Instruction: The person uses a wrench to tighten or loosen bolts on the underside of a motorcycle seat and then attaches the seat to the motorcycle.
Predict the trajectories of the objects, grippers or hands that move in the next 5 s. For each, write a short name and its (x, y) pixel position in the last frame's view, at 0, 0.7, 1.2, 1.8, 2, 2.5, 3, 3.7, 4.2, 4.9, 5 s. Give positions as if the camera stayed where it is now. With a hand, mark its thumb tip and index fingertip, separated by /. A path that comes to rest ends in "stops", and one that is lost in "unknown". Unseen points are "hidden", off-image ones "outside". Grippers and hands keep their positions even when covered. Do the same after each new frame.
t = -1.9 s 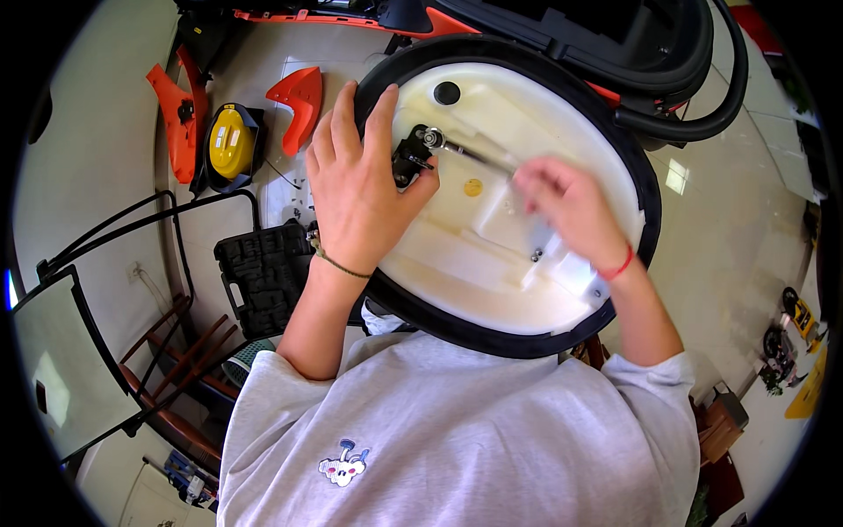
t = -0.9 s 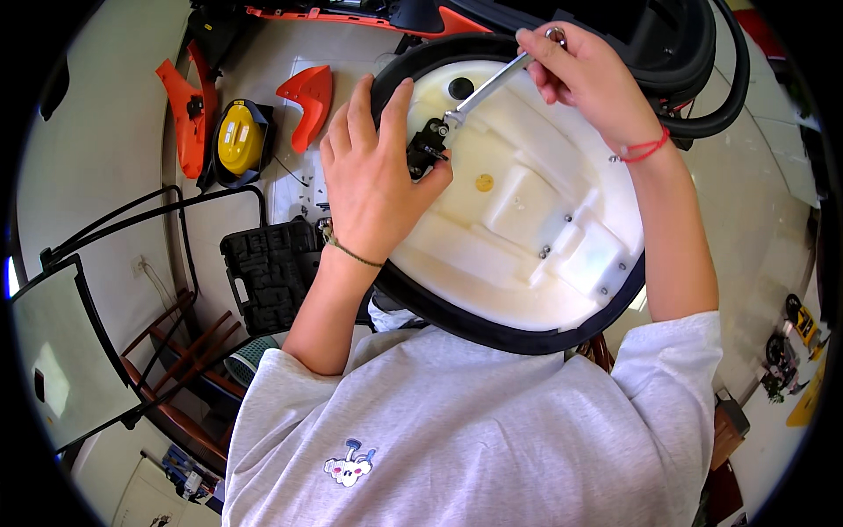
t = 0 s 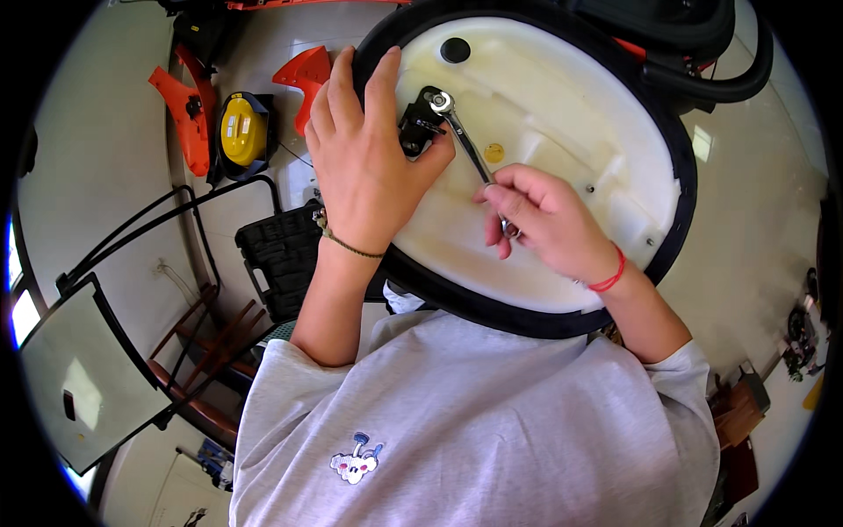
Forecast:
silver combination wrench: (474, 159) (518, 60) (474, 31) (468, 30) (491, 29) (512, 126) (456, 171) (537, 77) (512, 51) (475, 156) (466, 168)
right hand: (491, 193)/(483, 208) (538, 27)/(548, 52) outside/(504, 7) outside/(495, 6) outside/(515, 11) (547, 132)/(535, 148) (461, 237)/(443, 234) (603, 61)/(585, 62) (550, 12)/(554, 32) (507, 188)/(503, 198) (488, 204)/(486, 215)

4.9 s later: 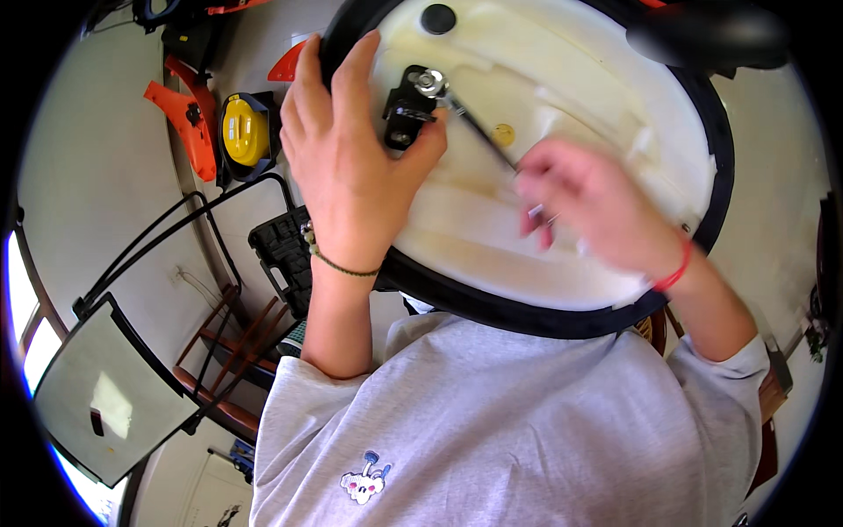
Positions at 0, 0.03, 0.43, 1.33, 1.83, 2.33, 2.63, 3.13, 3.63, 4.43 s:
silver combination wrench: (483, 138) (473, 153) (507, 164) (519, 30) (505, 23) (455, 176) (528, 107) (528, 56) (504, 16) (485, 179)
right hand: (523, 175)/(520, 185) (502, 196)/(501, 207) (547, 223)/(520, 212) outside/(558, 23) outside/(540, 10) (475, 238)/(460, 244) (593, 151)/(578, 148) (591, 44)/(587, 57) outside (512, 251)/(507, 254)

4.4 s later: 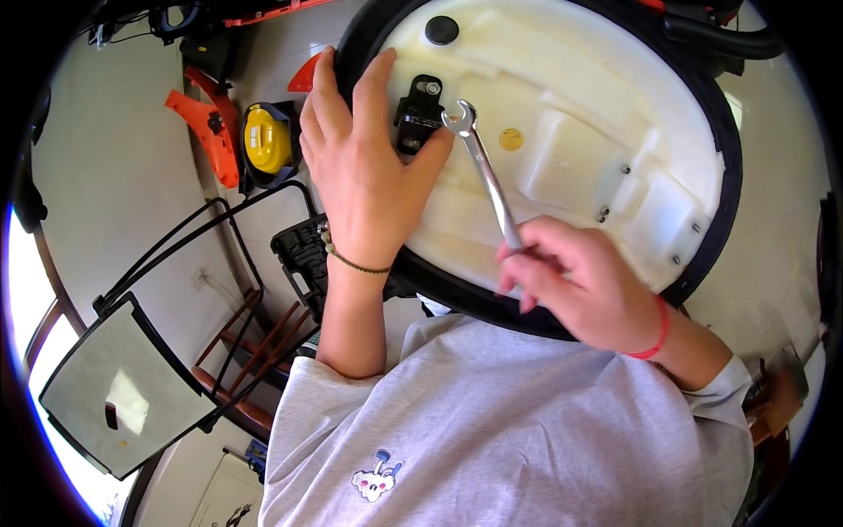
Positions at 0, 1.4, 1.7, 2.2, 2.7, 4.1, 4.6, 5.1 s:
silver combination wrench: (491, 184) (460, 174) (515, 175) (528, 32) (497, 20) (523, 42) (505, 16) (511, 59)
right hand: (518, 253)/(515, 256) (484, 223)/(478, 233) (566, 225)/(558, 217) (576, 6)/(572, 20) outside (566, 14)/(565, 33) outside/(533, 4) (549, 43)/(554, 69)

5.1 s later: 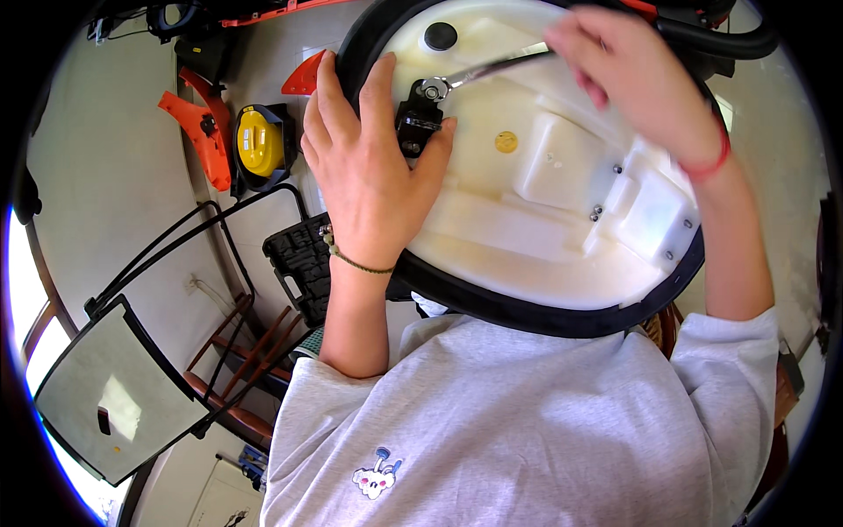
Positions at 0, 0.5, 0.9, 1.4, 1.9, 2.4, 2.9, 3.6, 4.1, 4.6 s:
silver combination wrench: (511, 62) (507, 150) (541, 55) (507, 34) (507, 53) (512, 141) (726, 117) (701, 130) stops
left hand: (436, 126)/(394, 59) (440, 125)/(398, 57) (445, 125)/(399, 57) (443, 126)/(396, 59) (438, 129)/(391, 60) (436, 132)/(393, 61) (513, 194)/(527, 165) (585, 222)/(594, 216) (587, 215)/(599, 205) (596, 201)/(606, 192)
right hand: (548, 47)/(551, 72) (555, 208)/(534, 200) (593, 35)/(583, 49) outside/(530, 15) (544, 20)/(560, 40) (553, 171)/(569, 190) (749, 174)/(725, 162) (720, 174)/(701, 170) unknown

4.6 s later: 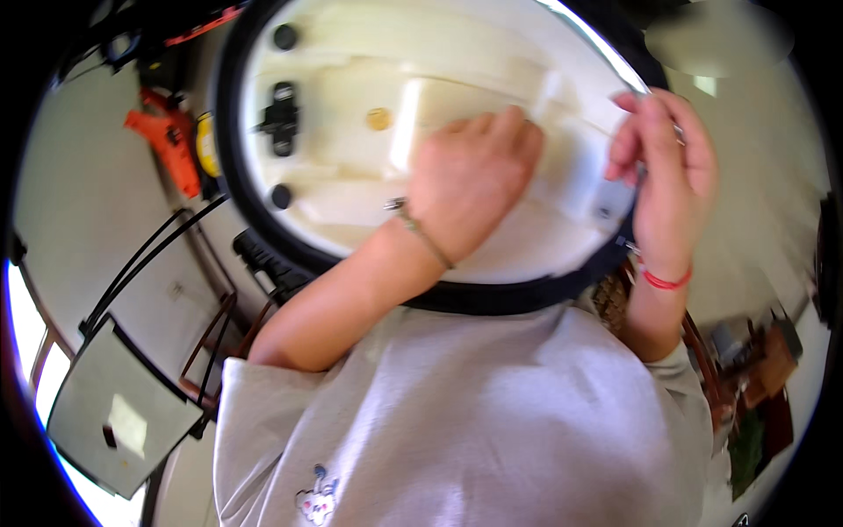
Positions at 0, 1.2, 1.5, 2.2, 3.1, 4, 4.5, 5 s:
silver combination wrench: (611, 55) (414, 138) (415, 128) (420, 129) hidden (425, 123) (427, 120) hidden
left hand: (511, 163)/(520, 152) (293, 159)/(281, 140) (294, 159)/(286, 139) (299, 157)/(292, 138) (300, 155)/(282, 143) (301, 156)/(289, 137) (301, 155)/(284, 141) (302, 154)/(282, 146)
right hand: (648, 103)/(619, 99) (478, 160)/(470, 164) (471, 155)/(462, 160) (472, 156)/(462, 158) unknown

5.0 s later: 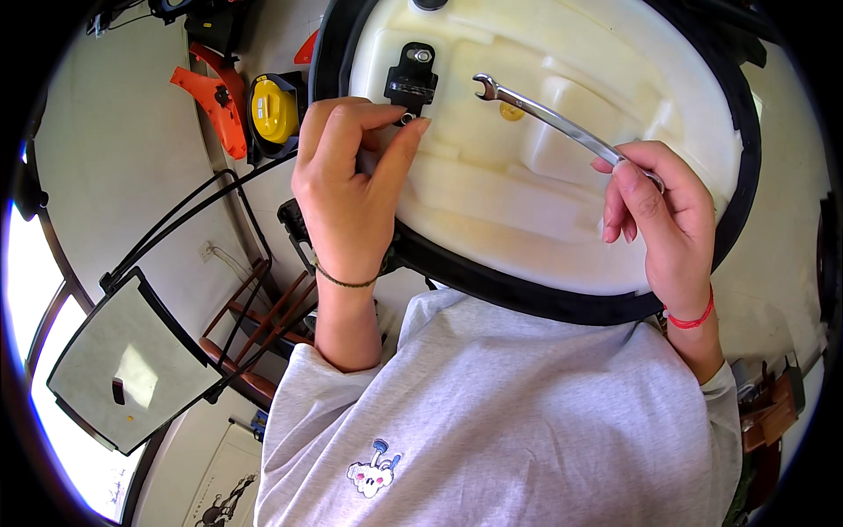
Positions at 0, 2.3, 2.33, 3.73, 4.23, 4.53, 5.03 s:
silver combination wrench: hidden (572, 127) (572, 128) (553, 144) (551, 148) (543, 152) (539, 155)

